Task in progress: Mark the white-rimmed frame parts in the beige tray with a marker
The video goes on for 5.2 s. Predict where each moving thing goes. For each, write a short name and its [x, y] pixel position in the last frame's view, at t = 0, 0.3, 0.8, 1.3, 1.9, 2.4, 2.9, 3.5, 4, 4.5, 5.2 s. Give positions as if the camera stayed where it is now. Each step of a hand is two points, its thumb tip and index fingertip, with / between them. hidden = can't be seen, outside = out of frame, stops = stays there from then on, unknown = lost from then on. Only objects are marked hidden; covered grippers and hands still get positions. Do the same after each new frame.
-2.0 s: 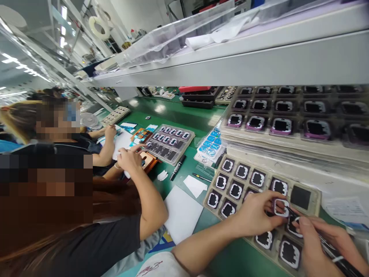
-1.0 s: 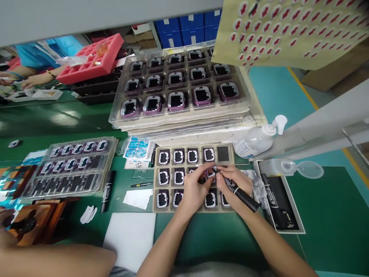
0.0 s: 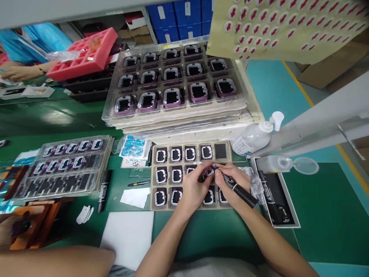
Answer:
black marker pen: [238, 189] [238, 189] [238, 189] [241, 190] [232, 189] [229, 190] [230, 189] [231, 188] [230, 188] [237, 188] [239, 184]
left hand: [211, 173]/[213, 163] [211, 173]/[213, 163] [211, 174]/[213, 162] [214, 177]/[211, 160] [207, 174]/[206, 156] stops
right hand: [217, 171]/[217, 172] [218, 172]/[217, 173] [218, 171]/[217, 172] [219, 172]/[219, 174] [213, 174]/[216, 169] [212, 175]/[212, 173] [212, 174]/[213, 171] [212, 173]/[212, 171] [212, 173]/[212, 171] [217, 176]/[223, 167] [216, 173]/[221, 173]

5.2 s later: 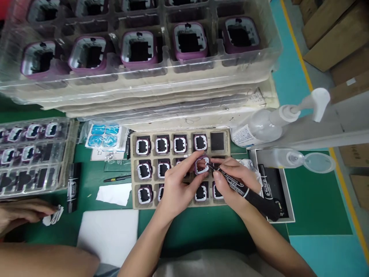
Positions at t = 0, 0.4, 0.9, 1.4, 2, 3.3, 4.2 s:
black marker pen: [243, 190] [243, 190] [244, 189] [245, 189] [242, 190] [261, 190] [244, 178]
white-rimmed purple frame part: [202, 165] [203, 165] [204, 166] [204, 166] [203, 167] [202, 165] [222, 148]
left hand: [205, 173]/[203, 152] [203, 173]/[209, 153] [203, 172]/[211, 156] [203, 172]/[211, 156] [203, 172]/[208, 156] [207, 170]/[202, 151] [162, 153]/[165, 145]
right hand: [214, 172]/[220, 175] [213, 172]/[215, 170] [213, 170]/[215, 169] [212, 169]/[214, 167] [212, 170]/[213, 167] [238, 166]/[248, 162] [223, 160]/[230, 150]

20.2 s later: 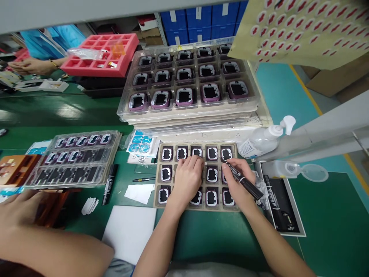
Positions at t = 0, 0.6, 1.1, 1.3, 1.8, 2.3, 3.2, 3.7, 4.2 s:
black marker pen: [244, 181] [244, 181] [244, 181] [244, 181] [244, 181] [242, 181] [237, 181] [235, 180] [238, 181]
left hand: [201, 164]/[203, 165] [200, 162]/[201, 164] [202, 164]/[204, 164] [201, 164]/[204, 164] [202, 164]/[206, 161] [201, 163]/[203, 162] [199, 165]/[193, 162] [201, 165]/[193, 159] [200, 164]/[194, 158]

